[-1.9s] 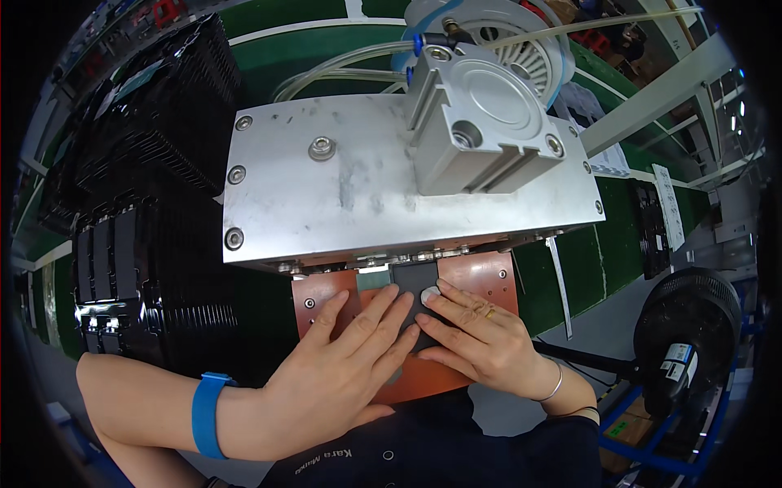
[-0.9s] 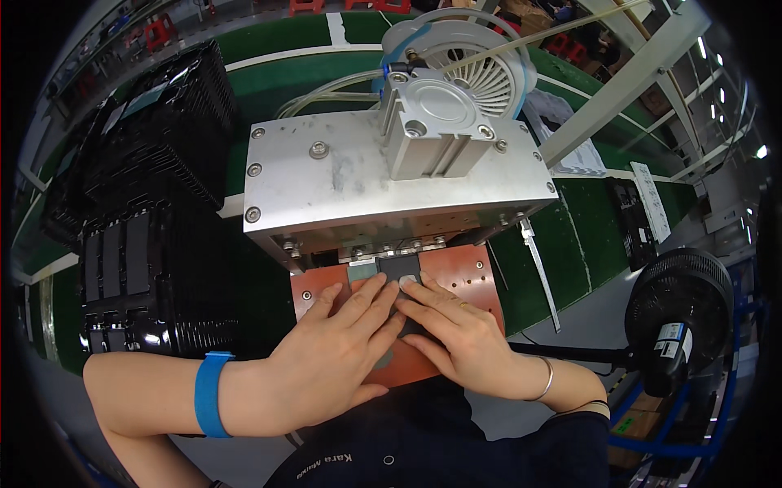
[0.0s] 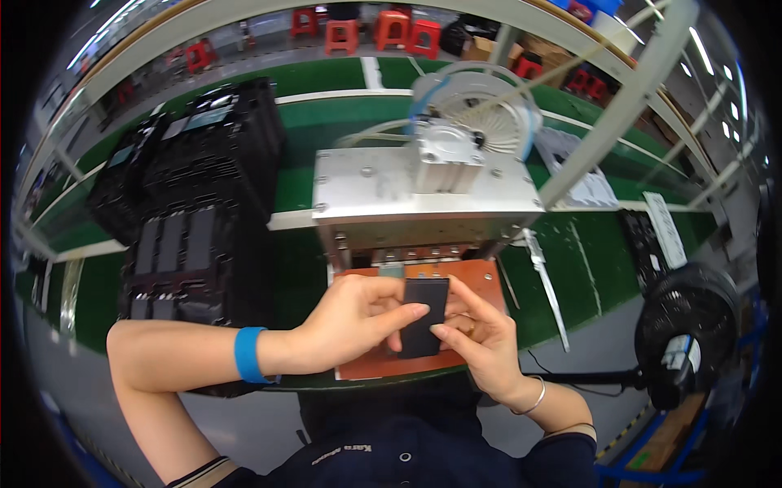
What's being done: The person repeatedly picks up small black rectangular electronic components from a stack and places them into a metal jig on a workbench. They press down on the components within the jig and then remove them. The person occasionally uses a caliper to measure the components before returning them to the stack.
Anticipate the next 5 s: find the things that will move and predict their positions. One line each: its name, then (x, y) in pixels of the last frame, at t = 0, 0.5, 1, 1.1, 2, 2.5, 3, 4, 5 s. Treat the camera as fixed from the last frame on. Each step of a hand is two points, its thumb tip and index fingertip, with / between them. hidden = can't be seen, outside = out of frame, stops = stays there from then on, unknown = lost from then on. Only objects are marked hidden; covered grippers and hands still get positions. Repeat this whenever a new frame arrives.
black rectangular battery cell: (423, 317) (192, 327) (147, 320) (143, 319) (84, 332) (131, 328) (135, 327) hidden hidden
black plastic tray of cells: (178, 271) (178, 271) (178, 271) (180, 293) (96, 305) (143, 314) (144, 309) (90, 383) (90, 383)
black rectangular battery cell: hidden hidden hidden hidden (210, 240) (210, 240) (210, 240) (224, 236) (420, 351)
black rectangular battery cell: hidden hidden hidden hidden (154, 247) (154, 247) (154, 247) (159, 240) (205, 269)
left hand: (424, 310)/(412, 323) (183, 313)/(172, 327) (137, 320)/(129, 317) (126, 312)/(127, 308) (75, 343)/(74, 326) (123, 334)/(120, 337) (128, 337)/(125, 326) (170, 243)/(151, 244) (156, 220)/(149, 215)
right hand: (438, 332)/(447, 275) (389, 330)/(371, 315) (270, 392)/(223, 373) (270, 388)/(224, 374) (278, 370)/(246, 374) (284, 370)/(246, 373) (270, 331)/(247, 302) (222, 211)/(227, 205) (443, 336)/(433, 331)

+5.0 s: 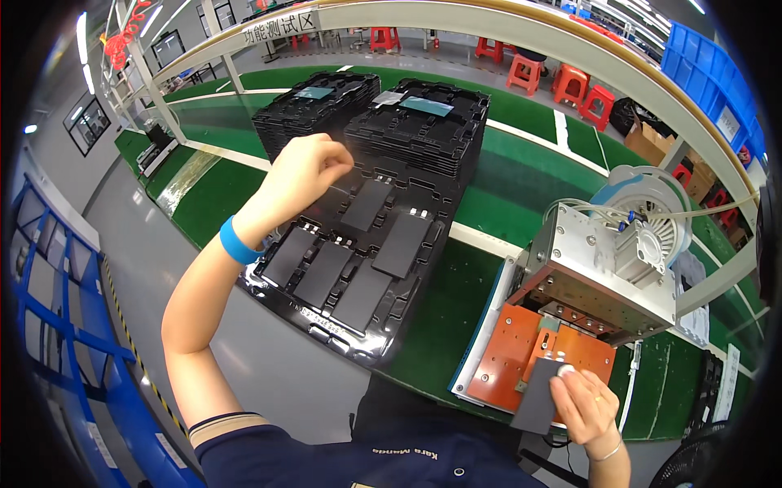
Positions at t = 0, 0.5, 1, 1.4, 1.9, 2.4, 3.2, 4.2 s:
black rectangular battery cell: (539, 395) (565, 381) (566, 379) (566, 382) (564, 390) (565, 379) (549, 375) (547, 381)
black rectangular battery cell: (365, 204) (360, 210) (369, 197) (224, 284) (185, 347) (361, 193) (354, 200) (354, 200)
left hand: (352, 172)/(345, 164) (380, 210)/(352, 186) (364, 198)/(370, 184) (231, 305)/(231, 262) (197, 368)/(180, 332) (354, 196)/(354, 174) (472, 431)/(528, 398) (469, 437)/(531, 402)
right hand: (558, 391)/(556, 383) (585, 384)/(583, 373) (592, 382)/(589, 372) (600, 360)/(593, 351) (600, 351)/(594, 340) (554, 416)/(565, 390) (547, 399)/(555, 375) (553, 375)/(550, 353)

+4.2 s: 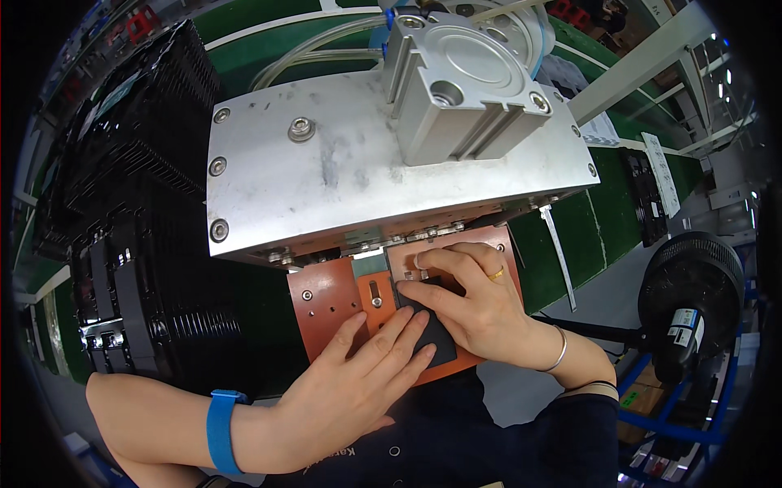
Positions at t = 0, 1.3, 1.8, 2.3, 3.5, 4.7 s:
black rectangular battery cell: (426, 322) (415, 285) (412, 285) (438, 303) (85, 285) (85, 285)
black rectangular battery cell: (128, 293) (128, 293) (128, 293) (128, 293) (225, 369) (424, 324)
left hand: (385, 422)/(424, 352) (402, 410)/(407, 323) (401, 406)/(402, 325) (405, 340)/(380, 328) (58, 304)/(48, 281) (402, 435)/(424, 358)
right hand: (435, 302)/(407, 285) (432, 338)/(432, 305) (435, 357)/(415, 319) (455, 310)/(467, 266) (250, 339)/(197, 347) (441, 302)/(416, 280)

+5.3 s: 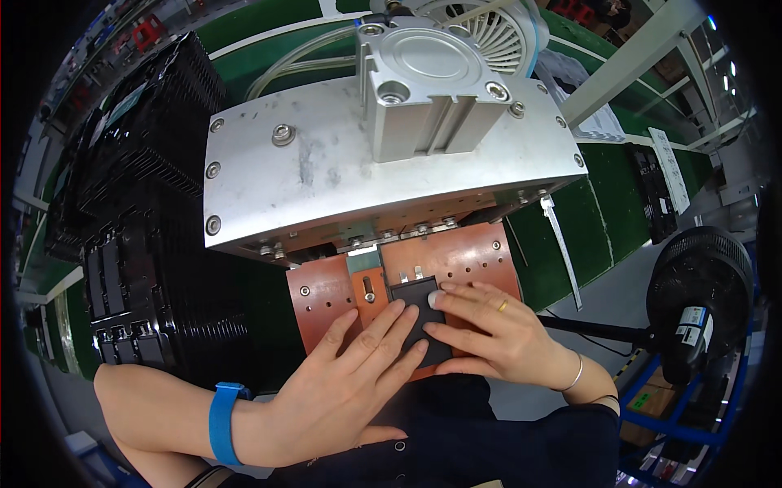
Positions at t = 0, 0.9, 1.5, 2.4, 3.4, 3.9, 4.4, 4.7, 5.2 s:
black rectangular battery cell: (420, 321) (412, 282) (420, 303) (133, 270) stops
black rectangular battery cell: (112, 273) (112, 273) (112, 273) (112, 273) (125, 260) (142, 244) (140, 259) stops
black rectangular battery cell: (136, 362) (136, 362) (136, 362) (136, 362) (152, 372) (161, 383) (423, 304) stops
left hand: (405, 436)/(418, 347) (405, 410)/(406, 321) (403, 333)/(374, 322) (131, 263)/(112, 255) (139, 246)/(119, 258) (133, 221)/(133, 245) (309, 359)/(292, 337) (399, 408)/(425, 340) (400, 419)/(424, 349)
right hand: (443, 367)/(431, 326) (431, 335)/(420, 301) (439, 315)/(452, 280) outside (157, 360)/(150, 353) (195, 375)/(169, 377) (464, 309)/(438, 297) (437, 283)/(417, 265) (435, 290)/(404, 268)

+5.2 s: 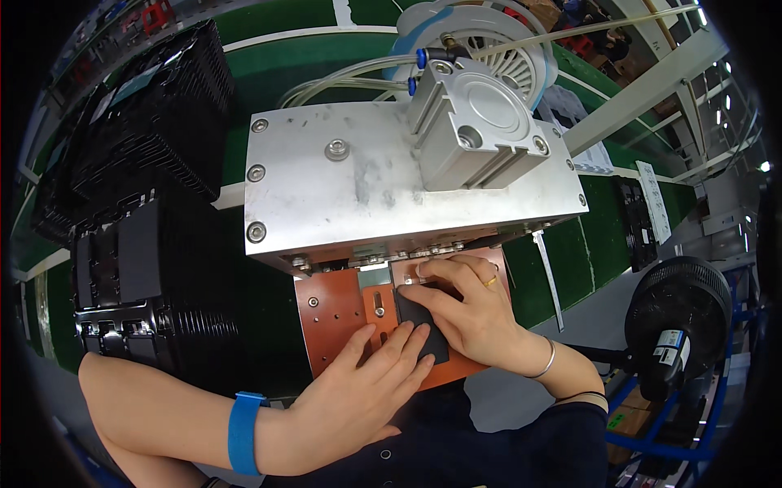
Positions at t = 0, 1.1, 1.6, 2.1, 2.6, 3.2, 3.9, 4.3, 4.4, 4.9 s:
black rectangular battery cell: (139, 253) (139, 253) (139, 253) (143, 255) (146, 257) (423, 327) (422, 328) (421, 328) (421, 328) (412, 298)
black rectangular battery cell: (422, 325) (414, 301) (419, 299) (142, 255) (118, 257) (103, 267) stops
left hand: (395, 429)/(421, 362) (401, 413)/(407, 331) (411, 378)/(392, 351) (130, 265)/(130, 253) (99, 246)/(89, 217) (329, 396)/(340, 367) unknown
right hand: (434, 306)/(409, 284) (433, 347)/(424, 317) (441, 308)/(451, 282) (291, 324)/(241, 301) (190, 241)/(172, 224) (456, 326)/(436, 313) (432, 307)/(413, 283) (436, 330)/(428, 298) (438, 359)/(434, 323) (431, 348)/(425, 315)

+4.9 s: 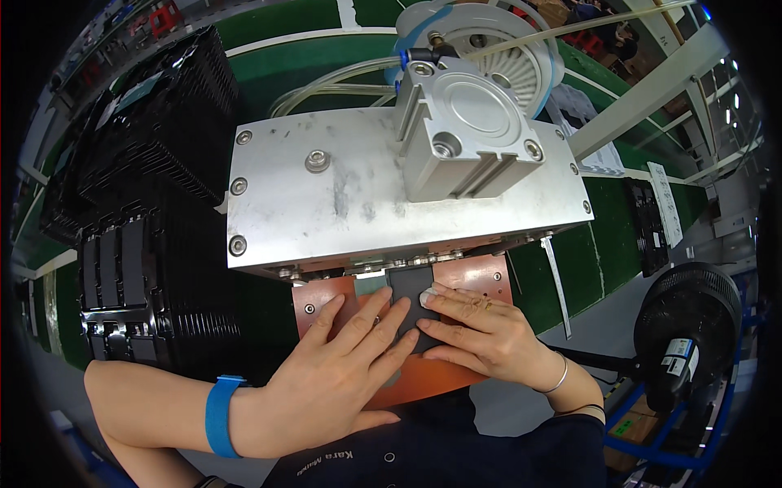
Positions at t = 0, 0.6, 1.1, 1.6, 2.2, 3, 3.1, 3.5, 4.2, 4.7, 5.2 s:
black rectangular battery cell: (413, 305) (418, 307) (349, 369) (131, 371) (127, 369) (127, 369) (127, 369) (127, 369) hidden hidden hidden
black rectangular battery cell: (101, 374) (101, 374) (101, 374) (105, 363) (110, 351) (168, 204) (167, 210) (149, 219) stops
black rectangular battery cell: (154, 366) (154, 366) (154, 366) (154, 366) (166, 380) (160, 388) (173, 400) (435, 333) (422, 337) (420, 336) (414, 305)
left hand: (397, 418)/(409, 338) (402, 407)/(410, 344) (333, 382)/(312, 381) (125, 355)/(112, 338) (117, 357)/(104, 372) (159, 196)/(143, 223) (143, 201)/(128, 222) (330, 403)/(327, 403) (377, 428)/(423, 367) (377, 430)/(422, 366) (392, 421)/(407, 340)
right hand: (432, 356)/(426, 323) (449, 347)/(440, 295) (390, 374)/(397, 342) (182, 334)/(173, 329) (171, 349)/(164, 340) (175, 355)/(163, 344) (217, 372)/(186, 364) (466, 333)/(448, 319) (432, 317)/(414, 288) (438, 320)/(421, 293) (430, 358)/(429, 328)

